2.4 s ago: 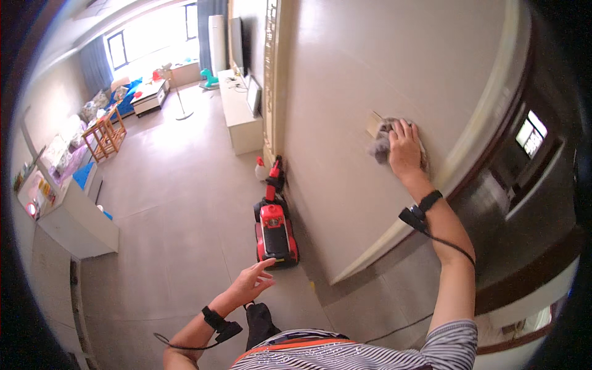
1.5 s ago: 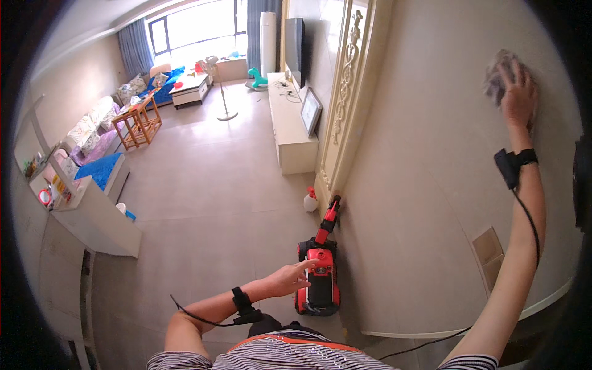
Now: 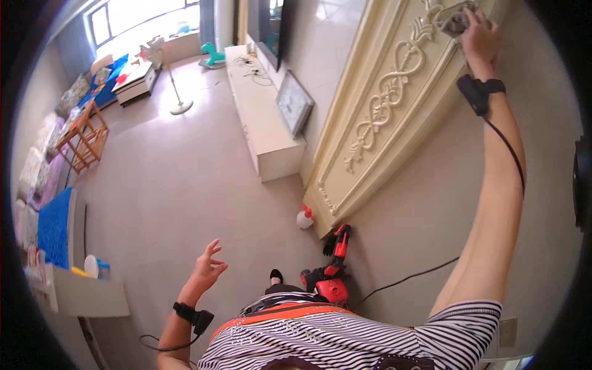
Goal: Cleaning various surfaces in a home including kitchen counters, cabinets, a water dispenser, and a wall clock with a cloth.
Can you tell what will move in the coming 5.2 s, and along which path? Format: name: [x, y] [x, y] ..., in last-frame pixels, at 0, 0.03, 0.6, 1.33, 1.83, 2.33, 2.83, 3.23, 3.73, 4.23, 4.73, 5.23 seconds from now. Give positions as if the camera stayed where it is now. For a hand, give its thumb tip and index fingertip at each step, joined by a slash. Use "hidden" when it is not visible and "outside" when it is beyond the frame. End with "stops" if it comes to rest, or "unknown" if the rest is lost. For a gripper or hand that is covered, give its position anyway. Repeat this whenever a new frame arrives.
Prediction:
gray cleaning cloth: [462, 20] [450, 21] [390, 88] [321, 140] [297, 78] [294, 78] [310, 103] [283, 126] [246, 96] [243, 87] [246, 119] [196, 108]
left hand: [221, 265]/[211, 238] [220, 262]/[209, 235] [257, 203]/[261, 179] [204, 166]/[203, 147] [215, 140]/[210, 129] [226, 111]/[220, 105] [207, 114]/[203, 106] [189, 115]/[186, 106] [179, 128]/[173, 125] [197, 101]/[193, 102] [197, 100]/[192, 102] [173, 124]/[161, 125]
right hand: [460, 23]/[460, 10] [450, 23]/[455, 14] [367, 88]/[362, 79] [321, 135]/[317, 128] [291, 78]/[290, 73] [293, 85]/[290, 80] [311, 106]/[309, 102] [280, 121]/[279, 126] [242, 93]/[241, 94] [242, 89]/[240, 86] [247, 121]/[243, 120] [200, 106]/[198, 109]

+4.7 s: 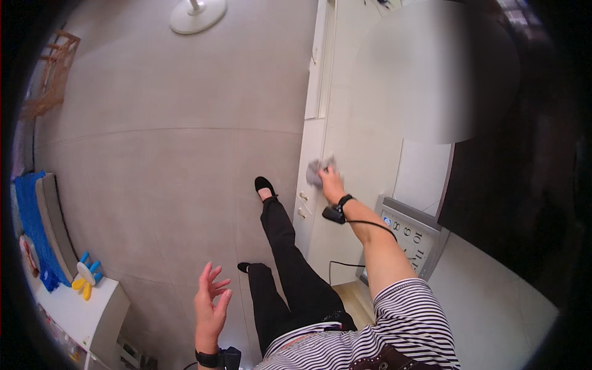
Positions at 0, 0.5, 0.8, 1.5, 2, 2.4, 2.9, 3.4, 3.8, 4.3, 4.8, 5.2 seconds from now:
gray cleaning cloth: [320, 172] [221, 279] [176, 342] [107, 352] [108, 356] [106, 356] outside outside outside outside outside outside
left hand: [224, 289]/[205, 260] [209, 368]/[184, 361] outside outside [143, 366]/[145, 365] [128, 365]/[129, 363] outside outside outside outside outside outside
right hand: [320, 183]/[314, 171] [232, 279]/[226, 284] [172, 337]/[175, 343] [104, 353]/[110, 353] [105, 357]/[109, 354] [103, 356]/[107, 356] outside outside outside outside outside outside

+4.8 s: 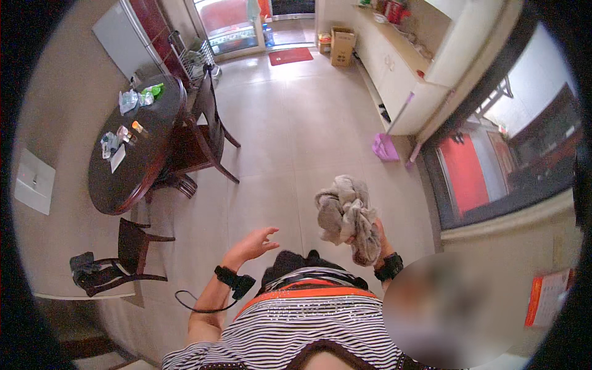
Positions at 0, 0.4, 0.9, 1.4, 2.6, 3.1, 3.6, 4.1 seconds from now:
gray cleaning cloth: [348, 216] [320, 123] [328, 74] [302, 29] outside outside outside outside
left hand: [273, 245]/[273, 231] [266, 156]/[265, 149] [285, 73]/[285, 71] [266, 49]/[265, 50] [280, 11]/[279, 13] [283, 0]/[282, 1] [262, 6]/[259, 8] outside
right hand: [351, 211]/[336, 211] [324, 115]/[315, 122] [335, 69]/[325, 74] [301, 24]/[302, 33] outside/[300, 2] outside outside outside

